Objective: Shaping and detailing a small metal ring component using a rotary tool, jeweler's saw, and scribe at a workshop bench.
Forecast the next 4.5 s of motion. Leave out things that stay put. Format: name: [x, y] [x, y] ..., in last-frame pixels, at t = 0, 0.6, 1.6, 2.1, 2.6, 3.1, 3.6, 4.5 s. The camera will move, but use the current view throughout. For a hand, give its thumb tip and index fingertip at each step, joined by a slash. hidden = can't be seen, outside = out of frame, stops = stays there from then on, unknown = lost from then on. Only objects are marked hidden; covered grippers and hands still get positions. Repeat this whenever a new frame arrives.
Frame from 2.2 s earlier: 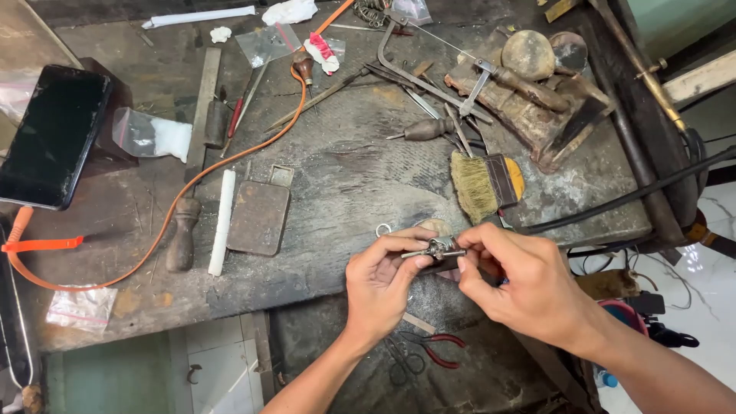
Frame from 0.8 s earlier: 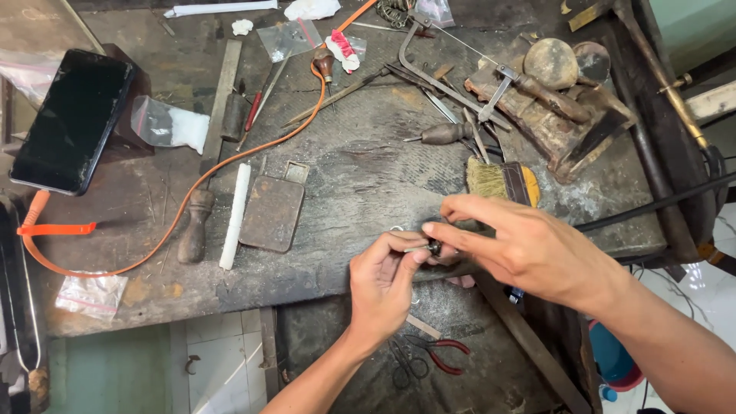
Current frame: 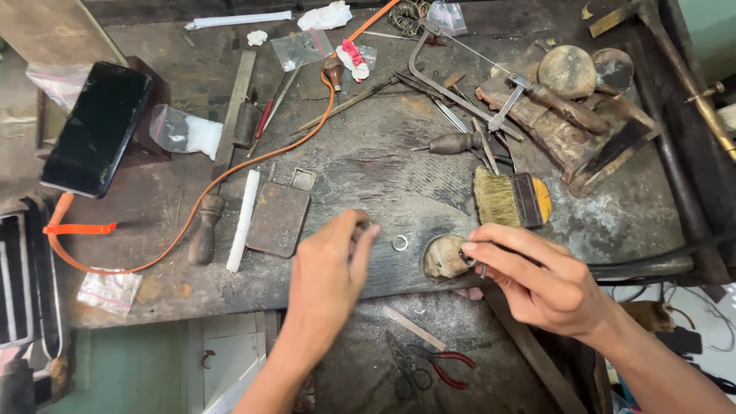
silver rotary tool handpiece: [474, 255] [506, 261] [502, 252] [500, 255] [497, 253] [488, 250] [479, 273] [478, 274]
thin metal burr bit: [379, 230] [353, 209] stops
left hand: [376, 230]/[367, 231] [307, 174]/[314, 145] [448, 250]/[460, 246] [442, 246]/[435, 243] [438, 248]/[431, 246] [463, 263]/[453, 245] [451, 249]/[444, 238] [446, 260]/[443, 248]
right hand: [490, 258]/[470, 246] [511, 268]/[503, 243] [495, 249]/[492, 221] [492, 252]/[486, 224] [489, 251]/[484, 223] [486, 251]/[479, 220] [490, 251]/[484, 246] [524, 268]/[482, 258]

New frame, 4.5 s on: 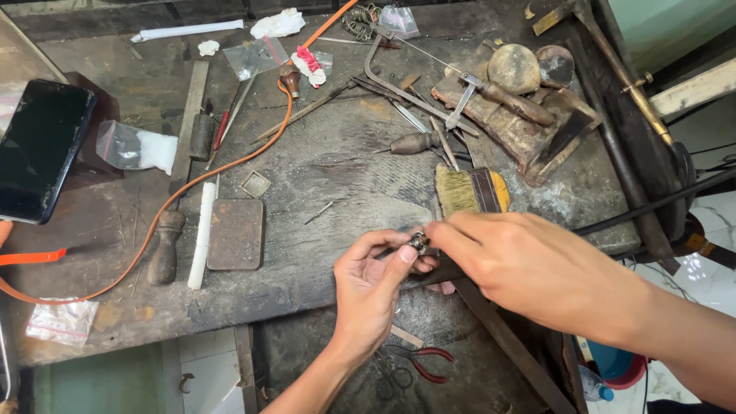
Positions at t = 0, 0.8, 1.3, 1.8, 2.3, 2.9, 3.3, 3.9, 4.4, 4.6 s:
T-shaped chuck key: [429, 235] [430, 228] [426, 226] [436, 237] [452, 252] [437, 250] [433, 253] [434, 262] [437, 270] [441, 277]
left hand: [411, 253]/[408, 242] [414, 259]/[408, 246] [407, 254]/[404, 249] [416, 262]/[408, 251] [420, 262]/[417, 237] [421, 266]/[418, 255] [427, 271]/[421, 254] [419, 269]/[413, 263] [420, 275]/[399, 290] [425, 281]/[396, 299]
right hand: [484, 255]/[445, 249] [489, 249]/[451, 247] [501, 257]/[424, 233] [504, 256]/[463, 257] [466, 261]/[434, 236] [467, 252]/[445, 247] [452, 266]/[452, 258] [476, 272]/[433, 253] [466, 282]/[454, 287] [446, 283]/[460, 288]

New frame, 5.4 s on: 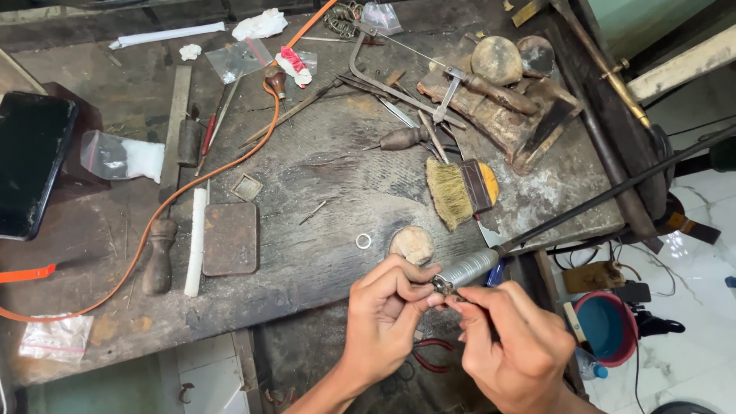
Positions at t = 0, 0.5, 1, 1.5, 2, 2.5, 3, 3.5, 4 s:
silver rotary tool handpiece: [468, 268] [461, 261] [426, 256] [452, 255] [491, 294] [510, 288] [496, 295] [489, 292] [522, 271]
T-shaped chuck key: [453, 296] [442, 281] [379, 212] [329, 157] stops
fine metal burr bit: hidden hidden hidden hidden [431, 298] [448, 290] [437, 304] [431, 304] [451, 271]
white wax stick: [195, 241] [195, 241] [195, 241] [195, 241] [195, 241] [195, 241] [195, 241] [198, 260] [285, 262]
left hand: [436, 292]/[410, 312] [429, 280]/[408, 297] [414, 264]/[397, 276] [407, 263]/[395, 275] [365, 288]/[363, 309] [237, 255]/[233, 238] [207, 282]/[190, 268] [199, 292]/[185, 276] [277, 315]/[270, 290]
right hand: [467, 294]/[462, 293] [448, 277]/[449, 281] [428, 253]/[429, 253] [486, 250]/[479, 293] [489, 296]/[492, 279] [503, 289]/[517, 270] [487, 299]/[500, 280] [482, 297]/[492, 277] [513, 273]/[529, 255]

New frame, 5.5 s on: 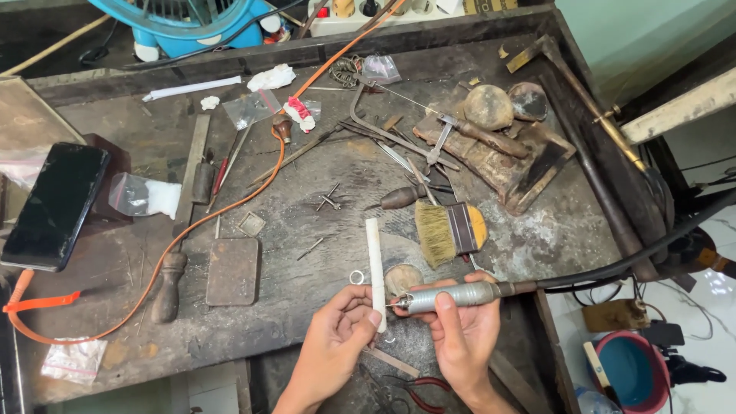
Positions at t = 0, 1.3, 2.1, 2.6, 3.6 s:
silver rotary tool handpiece: [453, 297] [441, 298] [441, 300] [437, 305] [409, 331]
white wax stick: [376, 274] [371, 297] [380, 303] [440, 381] outside
left hand: [379, 314]/[383, 302] [369, 319]/[371, 306] [369, 321]/[371, 307] [371, 331]/[361, 314] [382, 349]/[355, 343]
right hand: [442, 296]/[459, 278] [429, 301]/[448, 283] [430, 302]/[448, 284] [426, 309]/[442, 290] [417, 344]/[428, 352]

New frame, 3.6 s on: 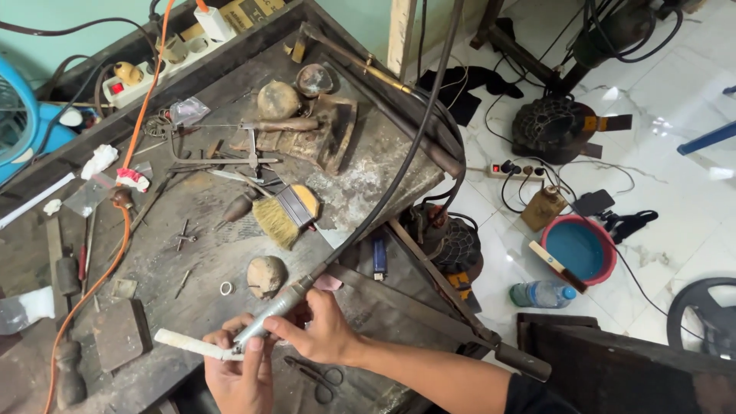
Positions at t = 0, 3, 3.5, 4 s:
silver rotary tool handpiece: [271, 315] hidden hidden [239, 370]
white wax stick: [198, 346] hidden hidden [142, 411]
long flat metal file: [420, 310] hidden hidden [538, 145]
right hand: [269, 323]/[294, 324] [471, 177]/[468, 176] [457, 207]/[457, 204] [555, 205]/[560, 207]

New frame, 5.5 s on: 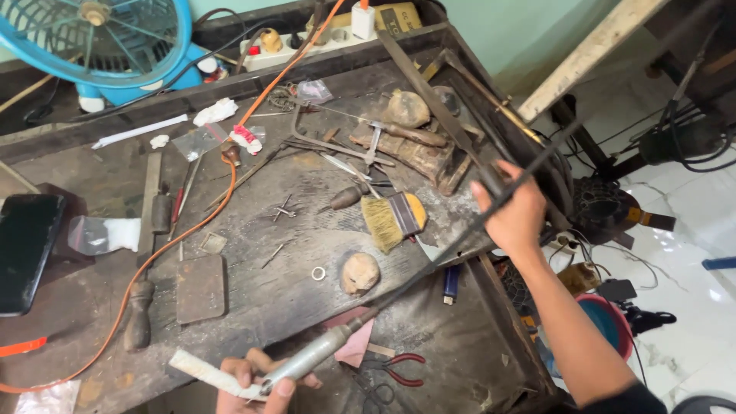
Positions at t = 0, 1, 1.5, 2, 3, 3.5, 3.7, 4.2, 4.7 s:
silver rotary tool handpiece: [308, 359] [399, 233] [387, 241] [414, 219] [414, 226] [411, 235] stops
fine metal burr bit: hidden [340, 255] [336, 262] [359, 230] [363, 235] [361, 242] stops
white wax stick: [216, 377] [313, 267] [325, 264] [240, 244] [236, 251] stops
small silver ring: [319, 274] [319, 274] [319, 274] [319, 274] [362, 248] [360, 254] stops
long flat metal file: [437, 109] [410, 111] stops
left hand: [289, 382]/[250, 384] [330, 277]/[339, 266] [347, 278]/[343, 254] [292, 262]/[271, 242] [354, 252]/[355, 236] [352, 252]/[347, 258] [352, 250]/[343, 259] [353, 250]/[342, 258] [354, 252]/[353, 254]
right hand: [474, 187]/[495, 166] [383, 244]/[419, 208] [372, 251]/[407, 227] [401, 226]/[426, 203] [405, 232]/[417, 216] [393, 242]/[419, 228] [391, 243]/[417, 229] [392, 244]/[418, 229] [386, 241]/[413, 220]

